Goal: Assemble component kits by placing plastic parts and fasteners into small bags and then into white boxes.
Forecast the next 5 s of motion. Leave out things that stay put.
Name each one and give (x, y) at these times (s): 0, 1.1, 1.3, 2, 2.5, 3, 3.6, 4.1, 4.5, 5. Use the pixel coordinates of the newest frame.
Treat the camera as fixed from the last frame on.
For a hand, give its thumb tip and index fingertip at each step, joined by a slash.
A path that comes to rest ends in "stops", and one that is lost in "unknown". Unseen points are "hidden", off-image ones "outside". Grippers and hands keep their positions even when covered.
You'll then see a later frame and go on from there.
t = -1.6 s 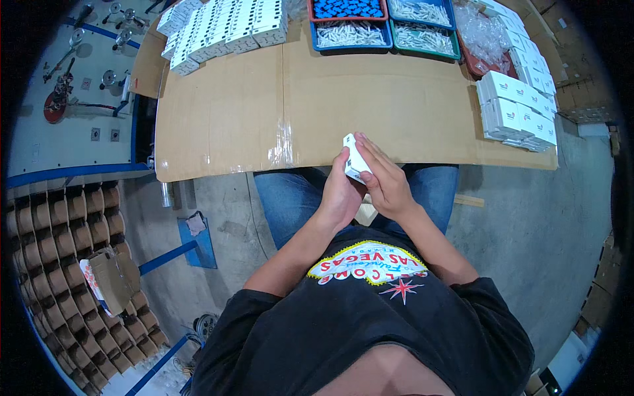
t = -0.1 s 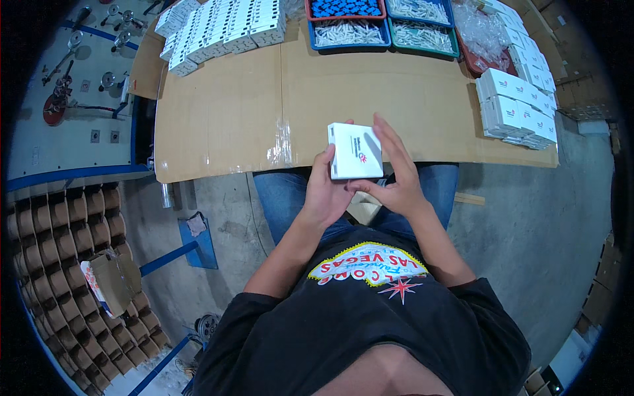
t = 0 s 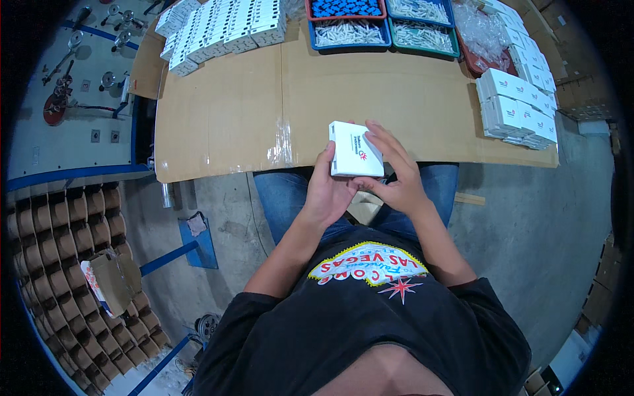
white plastic box base: (354, 155) (340, 154) (357, 152) (344, 122) (349, 109) stops
white square box lid: (358, 149) (351, 149) (392, 130) (396, 116) (401, 113) stops
small clear plastic bag: hidden hidden hidden hidden hidden hidden hidden hidden (499, 20) (445, 102)
left hand: (331, 144)/(356, 130) (335, 148)/(355, 142) (337, 145)/(361, 138) (350, 123)/(319, 107) (364, 129)/(330, 103) (366, 136)/(330, 106) (364, 142)/(330, 113) (364, 143)/(332, 112) (366, 140)/(334, 111) (382, 109)/(378, 102)
right hand: (357, 186)/(371, 131) (359, 168)/(354, 136) (397, 135)/(385, 121) (399, 118)/(407, 110) (392, 131)/(403, 116) (429, 89)/(430, 80) (484, 19)/(483, 17) (477, 17)/(477, 13) (507, 18)/(507, 14) (467, 102)/(464, 100)

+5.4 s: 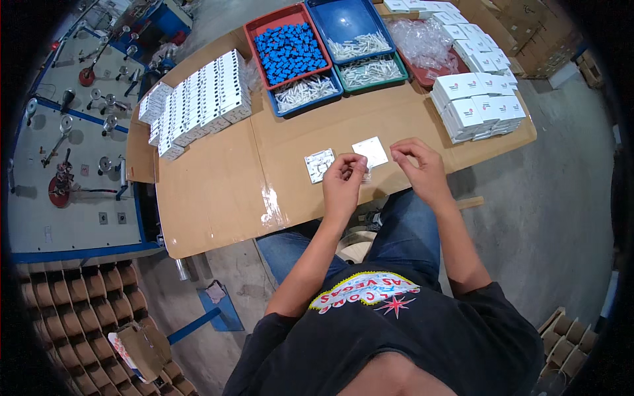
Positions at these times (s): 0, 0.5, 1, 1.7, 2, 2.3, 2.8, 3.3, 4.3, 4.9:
small clear plastic bag: (373, 168) (354, 178) (345, 178) (355, 179) (354, 180) (351, 173) (347, 173) (350, 182) (334, 181) (339, 182)
left hand: (363, 161)/(363, 159) (342, 159)/(347, 156) (326, 158)/(333, 158) (352, 187)/(349, 184) (348, 184)/(347, 184) (353, 191)/(348, 188) (339, 179)/(352, 177) (341, 179)/(345, 173) (332, 179)/(326, 176) (339, 181)/(332, 178)
right hand: (393, 157)/(392, 154) (363, 188)/(364, 191) (355, 187)/(356, 186) (358, 182)/(355, 183) (358, 183)/(357, 184) (361, 181)/(363, 176) (362, 183)/(359, 175) (361, 178)/(361, 165) (352, 187)/(347, 183) (356, 184)/(349, 180)

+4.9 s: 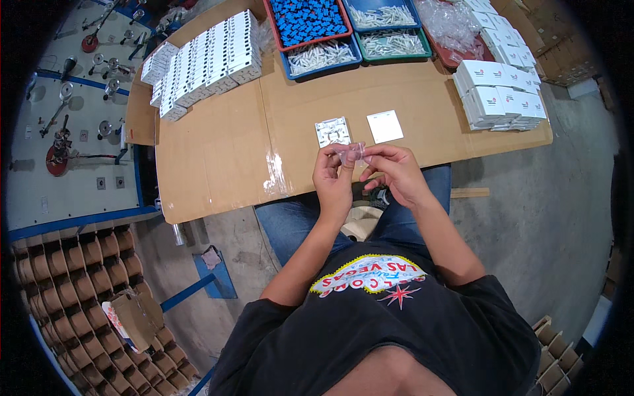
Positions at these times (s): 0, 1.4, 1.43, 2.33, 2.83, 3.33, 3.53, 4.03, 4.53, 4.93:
small clear plastic bag: (352, 153) (366, 164) (365, 164) (357, 175) (353, 175) (356, 173) (361, 171) (340, 158) stops
left hand: (352, 152)/(345, 149) (362, 174)/(362, 148) (363, 175)/(362, 150) (363, 181)/(358, 164) (363, 182)/(360, 162) (363, 181)/(358, 163) (364, 180)/(360, 163) (346, 157)/(346, 150) (317, 149)/(336, 138) (320, 151)/(334, 138)
right hand: (369, 158)/(362, 153) (374, 161)/(367, 159) (373, 162)/(366, 160) (367, 171)/(361, 168) (368, 169)/(364, 168) (367, 168)/(362, 170) (365, 170)/(362, 175) (376, 151)/(367, 151) (362, 162)/(354, 165) (368, 158)/(363, 161)

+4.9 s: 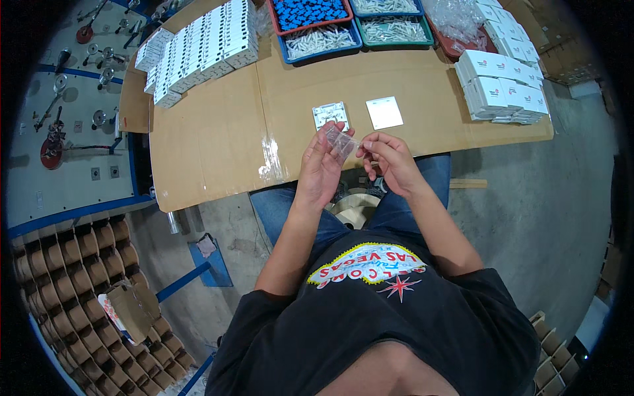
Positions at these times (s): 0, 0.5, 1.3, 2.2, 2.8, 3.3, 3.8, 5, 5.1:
small clear plastic bag: (342, 145) (342, 140) (345, 140) (303, 143) (307, 144) stops
left hand: (318, 136)/(333, 123) (333, 141)/(332, 121) (352, 151)/(342, 129) (311, 138)/(297, 130) (315, 141)/(301, 132) (316, 140)/(301, 130) stops
right hand: (367, 144)/(362, 147) (356, 155)/(349, 160) (373, 135)/(369, 139) (400, 48)/(399, 44) (404, 34)/(401, 30) (400, 34)/(399, 31) (393, 32)/(394, 31) (374, 57)/(374, 55) (393, 33)/(393, 31)

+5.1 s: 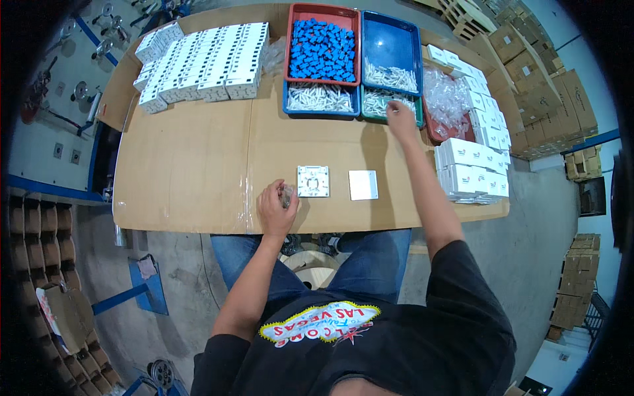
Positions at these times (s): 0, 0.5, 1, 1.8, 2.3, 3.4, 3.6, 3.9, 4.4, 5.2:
small clear plastic bag: (286, 196) (287, 198) (289, 197) (293, 195) (290, 193) (291, 194) (290, 195) (291, 192) (283, 186) (321, 222)
white plastic wall plug: hidden hidden hidden hidden hidden hidden hidden (334, 85) (320, 161) (318, 229)
left hand: (295, 193)/(283, 181) (295, 196)/(283, 184) (297, 195)/(284, 184) (300, 193)/(287, 181) (299, 191)/(285, 180) (299, 191)/(286, 180) (299, 191)/(286, 180) (300, 191)/(287, 180) (295, 185)/(279, 171) (303, 204)/(326, 200)
right hand: (389, 107)/(388, 104) (406, 85)/(406, 81) (410, 78)/(412, 77) (304, 187)/(304, 184) (340, 104)/(340, 101) (333, 100)/(336, 97) (336, 99)/(336, 97) (333, 88)/(334, 88) (323, 158)/(323, 154) (337, 209)/(334, 204)

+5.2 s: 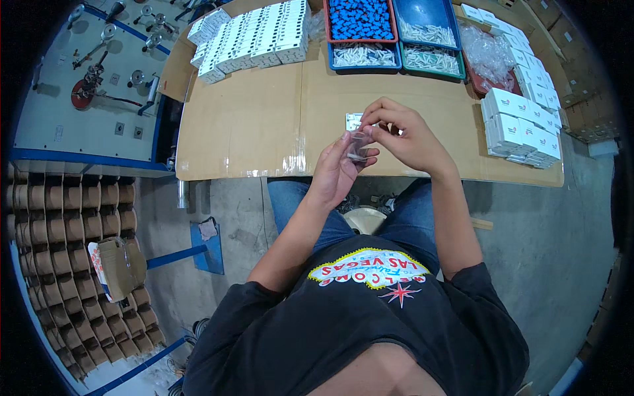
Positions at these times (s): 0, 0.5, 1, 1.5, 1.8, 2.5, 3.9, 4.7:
white plastic wall plug: (357, 157) (356, 151) (344, 153) (350, 154) stops
right hand: (368, 130)/(367, 128) (380, 112)/(375, 117) (437, 79)/(437, 78) (439, 66)/(440, 67) (442, 65)/(443, 63) (363, 131)/(360, 128) (356, 131)/(358, 139) (442, 35)/(446, 33)

